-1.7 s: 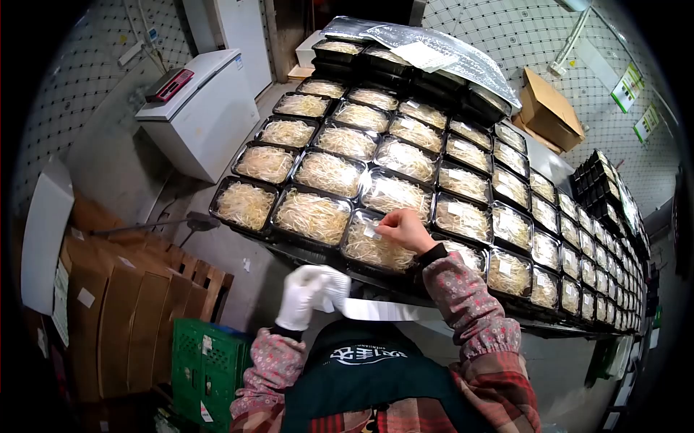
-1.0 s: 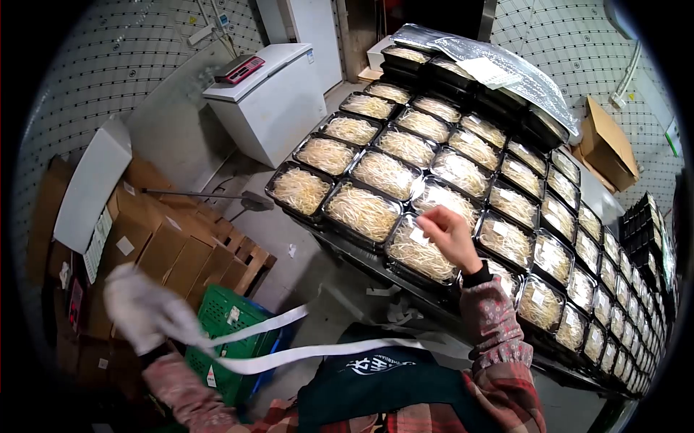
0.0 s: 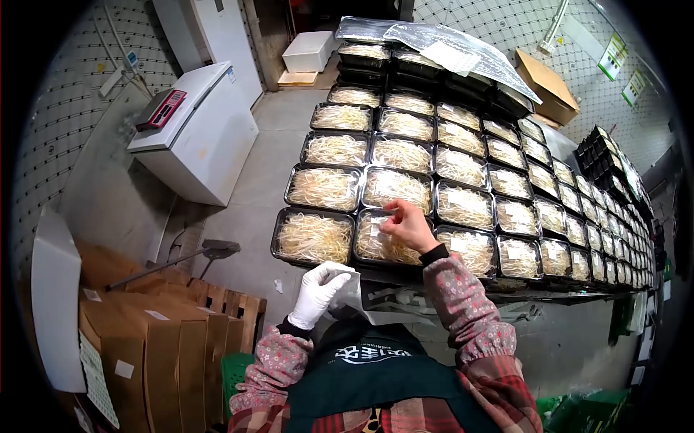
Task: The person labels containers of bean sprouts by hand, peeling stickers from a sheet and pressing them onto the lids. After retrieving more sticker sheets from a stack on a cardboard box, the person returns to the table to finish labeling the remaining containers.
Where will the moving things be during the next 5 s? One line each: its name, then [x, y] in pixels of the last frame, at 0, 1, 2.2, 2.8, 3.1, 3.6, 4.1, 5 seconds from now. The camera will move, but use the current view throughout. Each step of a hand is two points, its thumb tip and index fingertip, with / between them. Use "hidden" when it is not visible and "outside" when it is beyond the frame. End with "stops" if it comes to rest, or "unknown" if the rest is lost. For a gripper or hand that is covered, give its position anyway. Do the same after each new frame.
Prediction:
long white label strip: [350, 294] [369, 227] [402, 192] [381, 190] [400, 190] [366, 172] [365, 168] [347, 172]
left hand: [347, 274]/[349, 268] [368, 198]/[372, 194] [394, 159]/[391, 161] [373, 141]/[374, 143] [388, 151]/[387, 152] [350, 136]/[353, 136] [353, 138]/[352, 139] [329, 145]/[327, 141]
right hand: [381, 227]/[386, 211] [389, 178]/[405, 169] [394, 136]/[392, 139] [392, 116]/[393, 123] [396, 109]/[393, 112] [405, 94]/[412, 87] [349, 119]/[349, 122] [342, 137]/[334, 139]

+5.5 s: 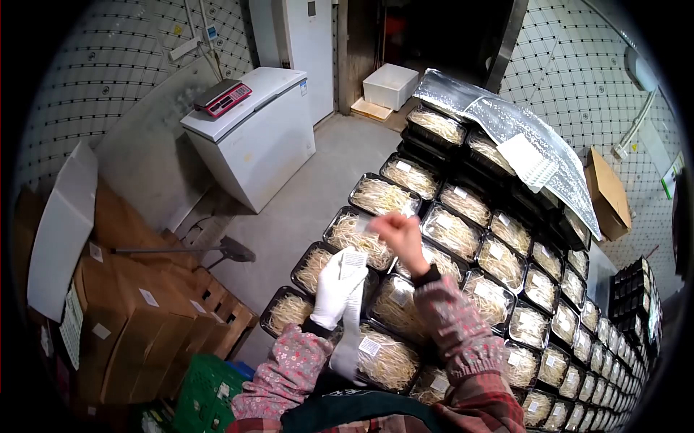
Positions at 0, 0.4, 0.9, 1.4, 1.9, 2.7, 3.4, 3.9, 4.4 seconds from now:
long white label strip: [351, 303] [314, 312] [323, 321] [308, 327] [305, 332] [287, 346] [260, 349] [285, 357] [264, 377]
left hand: [366, 271]/[356, 251] [307, 278]/[312, 270] [333, 280]/[335, 280] [313, 288]/[316, 291] [301, 302]/[310, 300] [281, 324]/[283, 322] [250, 332]/[248, 323] [290, 349]/[285, 326] [258, 358]/[260, 353]
right hand: [373, 223]/[372, 224] [378, 186]/[388, 187] [348, 257]/[347, 258] [320, 292]/[323, 290] [353, 225]/[367, 220] [293, 330]/[294, 325] [315, 268]/[336, 253] [291, 350]/[294, 348] [290, 308]/[302, 308]

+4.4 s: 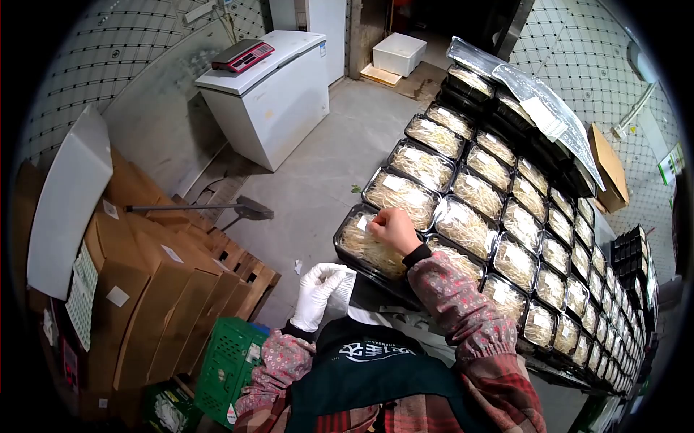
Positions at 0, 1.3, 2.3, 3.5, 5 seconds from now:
sheet of round green stickers: [544, 118] [544, 118] [544, 118] [468, 241] [332, 221]
left hand: [343, 276]/[344, 271] [492, 352]/[488, 360] [462, 355]/[463, 359] [507, 236]/[508, 225] [314, 158]/[316, 160]
right hand: [366, 225]/[375, 226] [474, 397]/[473, 393] [577, 275]/[579, 264] [565, 276]/[577, 246] [373, 206]/[374, 201]

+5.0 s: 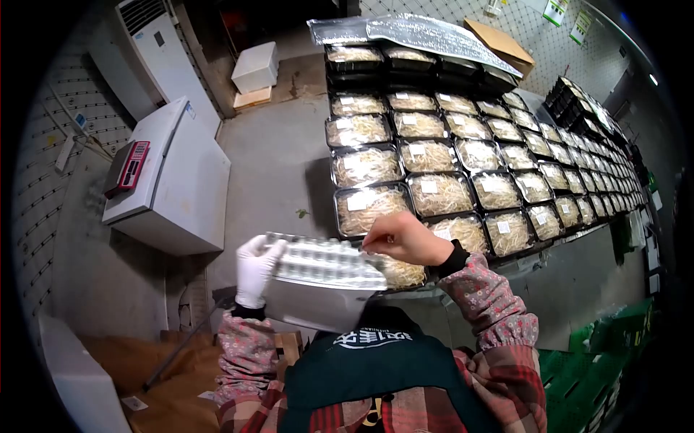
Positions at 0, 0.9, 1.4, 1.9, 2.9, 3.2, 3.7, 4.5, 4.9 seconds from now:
sheet of round green stickers: [323, 271] [326, 273] [335, 271] [336, 265] [345, 268] [350, 264] [337, 254] [355, 216] [359, 213]
left hand: [279, 241]/[282, 241] [278, 251]/[281, 249] [289, 243]/[292, 240] [291, 237]/[294, 236] [298, 242]/[301, 240] [310, 234]/[314, 233] [290, 227]/[294, 227] [310, 174]/[316, 178] [319, 170]/[323, 182]
right hand: [371, 250]/[369, 244] [361, 213]/[369, 215] [376, 188]/[385, 194] [368, 209]/[390, 203] [382, 194]/[386, 192] [364, 240]/[362, 234] [360, 170]/[368, 154] [345, 151]/[344, 150] [346, 169]/[347, 167]

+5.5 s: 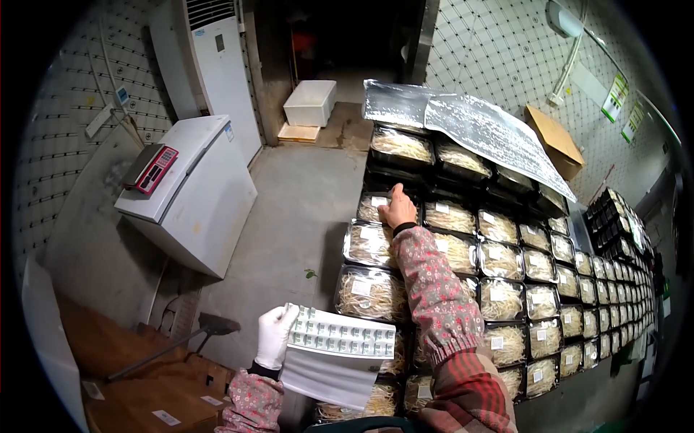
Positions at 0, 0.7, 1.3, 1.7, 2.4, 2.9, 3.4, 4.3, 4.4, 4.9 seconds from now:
sheet of round green stickers: [338, 341] [388, 344] [401, 369] [390, 371] [381, 403] [386, 417] [377, 399] [392, 419] [393, 424] outside
left hand: [294, 308]/[299, 317] [354, 313]/[355, 322] [376, 317]/[378, 325] [357, 329]/[360, 340] [368, 373]/[368, 363] [383, 385]/[369, 385] [347, 364]/[346, 362] [355, 382]/[369, 369] [363, 389]/[376, 381] outside/[401, 401]
right hand: [384, 206]/[394, 191] [454, 214]/[467, 213] [398, 335]/[399, 334] [442, 255]/[457, 247] [435, 304]/[447, 306] [408, 374]/[409, 372] [447, 346]/[464, 352] [430, 414]/[445, 398] [427, 425]/[435, 410] outside/[391, 430]

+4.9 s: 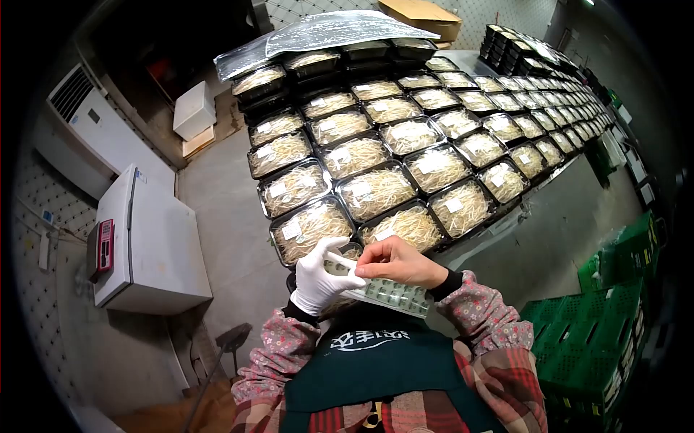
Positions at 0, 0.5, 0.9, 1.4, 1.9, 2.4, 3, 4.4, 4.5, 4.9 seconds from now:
sheet of round green stickers: [382, 290] [332, 289] [337, 296] [372, 290] [448, 247] [449, 241] [428, 240] [408, 223] [406, 217] [408, 198]
left hand: [369, 278]/[345, 240] [273, 256]/[286, 248] [278, 260]/[290, 255] [333, 277]/[327, 271] [406, 238]/[402, 237] [403, 229]/[403, 232] [386, 221]/[385, 224] [360, 204]/[361, 212] [354, 201]/[356, 209] [357, 189]/[360, 200]
right hand: [362, 274]/[357, 274] [396, 249]/[399, 248] [401, 275]/[397, 256] [420, 280]/[415, 249] [476, 223]/[481, 231] [482, 220]/[477, 213] [462, 210]/[471, 193] [426, 178]/[422, 176] [423, 133]/[421, 132] [426, 131]/[429, 116]

